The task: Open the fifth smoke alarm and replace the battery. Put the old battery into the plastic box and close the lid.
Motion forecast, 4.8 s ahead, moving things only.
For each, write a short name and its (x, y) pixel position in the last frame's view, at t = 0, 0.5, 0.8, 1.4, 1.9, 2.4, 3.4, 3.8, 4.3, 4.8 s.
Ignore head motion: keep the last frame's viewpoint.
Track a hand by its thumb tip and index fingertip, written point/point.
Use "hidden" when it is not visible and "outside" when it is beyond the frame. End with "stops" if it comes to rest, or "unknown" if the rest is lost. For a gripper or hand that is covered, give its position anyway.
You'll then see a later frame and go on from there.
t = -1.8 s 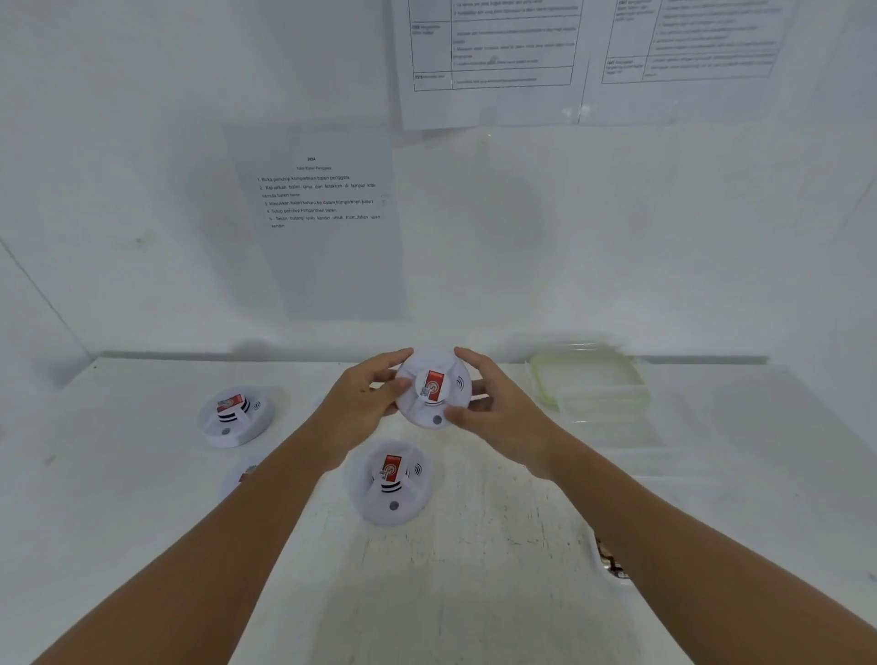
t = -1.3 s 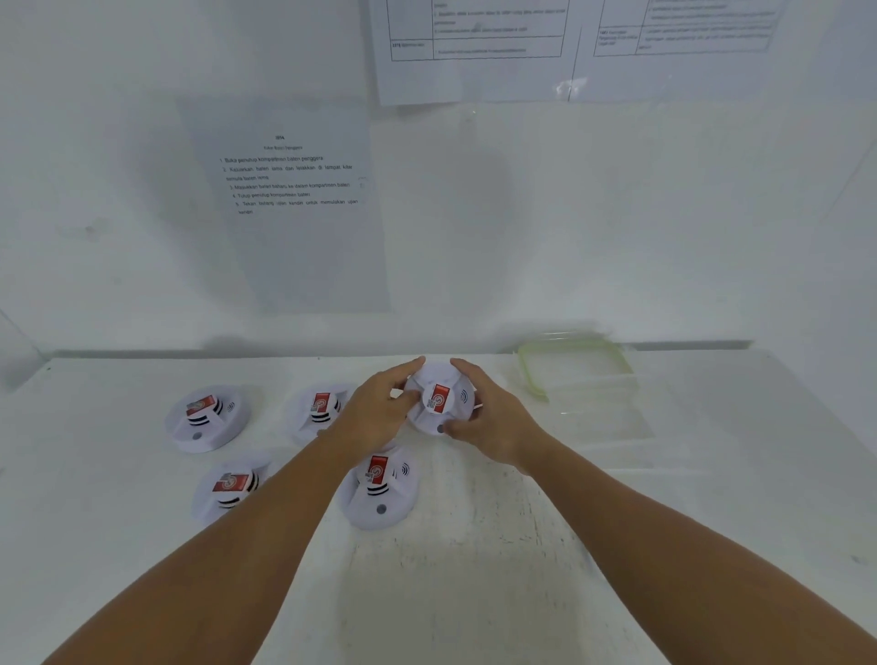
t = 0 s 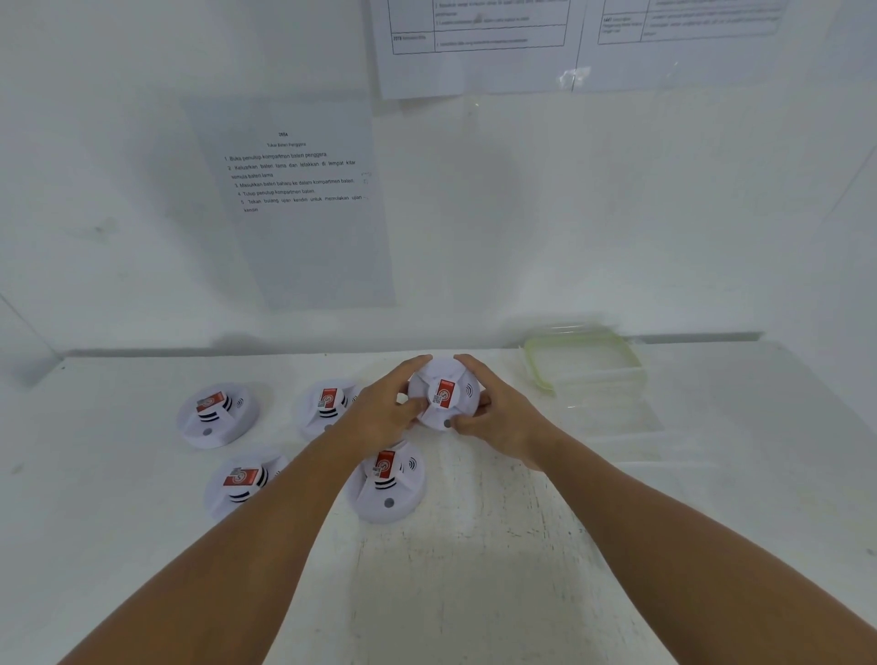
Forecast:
left hand: (427, 396)/(425, 356) (426, 396)/(425, 356) (426, 397)/(425, 356) (427, 397)/(426, 356) (426, 395)/(426, 356) (426, 396)/(426, 356) (426, 395)/(425, 355) (428, 398)/(425, 377) (439, 377)/(440, 363) (539, 339)/(512, 338)
right hand: (450, 426)/(452, 363) (459, 418)/(458, 358) (458, 418)/(459, 358) (457, 417)/(455, 357) (457, 417)/(450, 357) (455, 417)/(458, 356) (460, 420)/(458, 362) (449, 415)/(462, 379) (477, 380)/(477, 358) (647, 325)/(649, 317)

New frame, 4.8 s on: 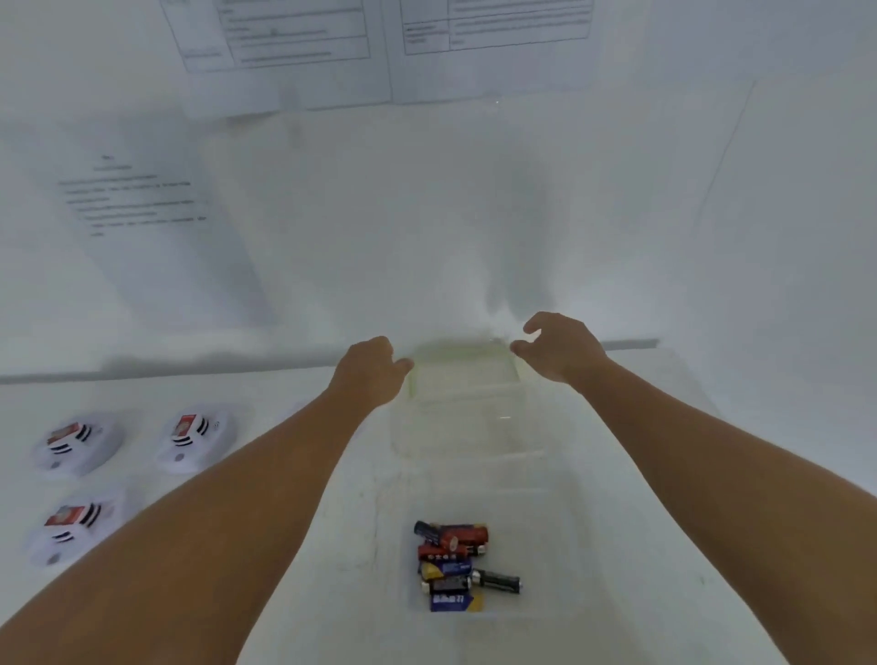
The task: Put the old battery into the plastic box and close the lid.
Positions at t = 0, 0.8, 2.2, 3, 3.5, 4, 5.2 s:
clear lid with green rim: (463, 369) (460, 326) (480, 419) (476, 429) (478, 428) (480, 426) (488, 452)
empty clear plastic box: (466, 428) (466, 428) (466, 428) (475, 439) (477, 438) (483, 434) (486, 465)
left hand: (408, 356)/(387, 354) (387, 326)/(393, 312) (428, 439)/(399, 395) (427, 425)/(403, 418) (429, 427)/(404, 416) (481, 442)/(437, 485) (457, 437)/(443, 445)
right hand: (512, 339)/(523, 329) (532, 325)/(524, 319) (541, 405)/(538, 379) (536, 407)/(561, 450) (536, 404)/(557, 438) (479, 400)/(485, 378) (498, 445)/(548, 455)

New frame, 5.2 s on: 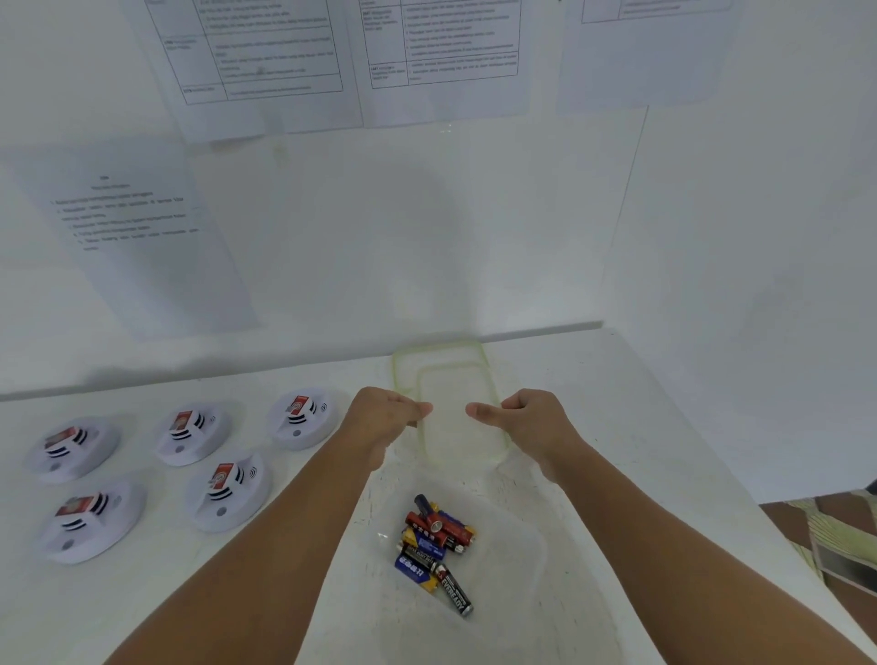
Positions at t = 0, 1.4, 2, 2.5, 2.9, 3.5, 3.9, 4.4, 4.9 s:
clear lid with green rim: (438, 359) (438, 359) (443, 358) (440, 303) (435, 321) (429, 487) (447, 559) (450, 535) (451, 531)
clear plastic box of batteries: (458, 551) (458, 551) (458, 551) (458, 551) (458, 551) (458, 551) (458, 551) (449, 527) (447, 524)
left hand: (434, 406)/(422, 415) (399, 389)/(373, 386) (383, 380)/(378, 379) (373, 315)/(372, 316) (340, 332)/(360, 331) (378, 444)/(368, 415) (406, 488)/(404, 454) (392, 511)/(373, 493) (406, 506)/(383, 484)
right hand: (469, 407)/(511, 413) (500, 355)/(512, 387) (493, 364)/(505, 363) (494, 302)/(497, 302) (509, 309)/(494, 312) (491, 450)/(498, 438) (510, 547)/(532, 535) (511, 489)/(519, 479) (511, 469)/(509, 472)

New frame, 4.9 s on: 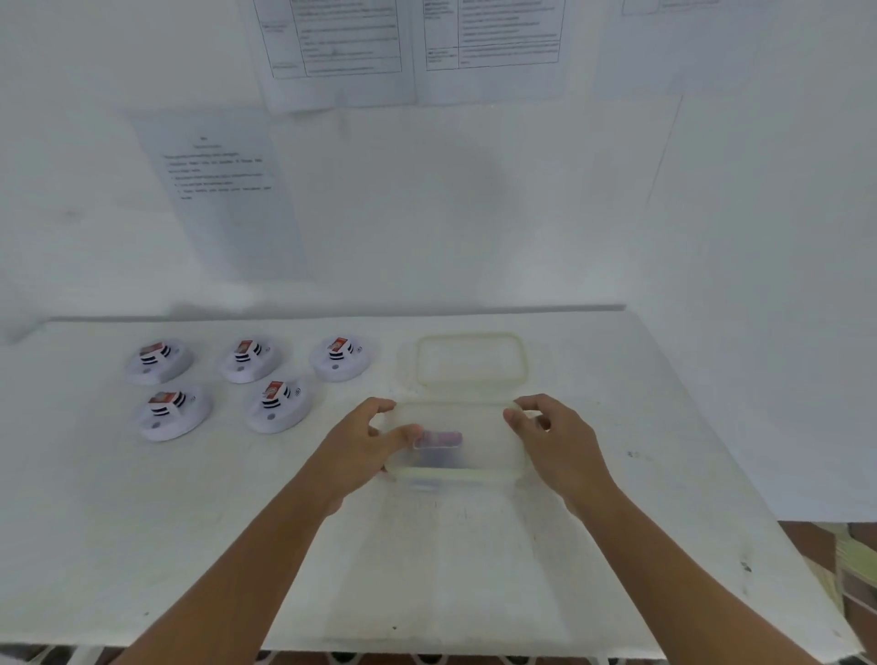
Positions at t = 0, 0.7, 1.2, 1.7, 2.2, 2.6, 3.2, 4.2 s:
clear lid with green rim: (454, 437) (454, 438) (451, 439) (457, 436) (459, 470) (457, 460) (466, 455) (477, 434)
clear plastic box of batteries: (454, 452) (453, 452) (450, 453) (453, 448) (457, 481) (454, 472) (463, 466) (473, 448)
left hand: (420, 420)/(403, 405) (411, 421)/(379, 436) (412, 423)/(397, 446) (456, 462)/(422, 502) (425, 458)/(392, 501) (422, 441)/(407, 469) (431, 410)/(422, 421) (428, 428)/(403, 447)
right hand: (512, 404)/(511, 408) (510, 410)/(537, 462) (510, 409)/(534, 465) (480, 415)/(482, 390) (474, 447)/(501, 460) (474, 441)/(512, 464) (485, 422)/(481, 439) (526, 416)/(531, 434)

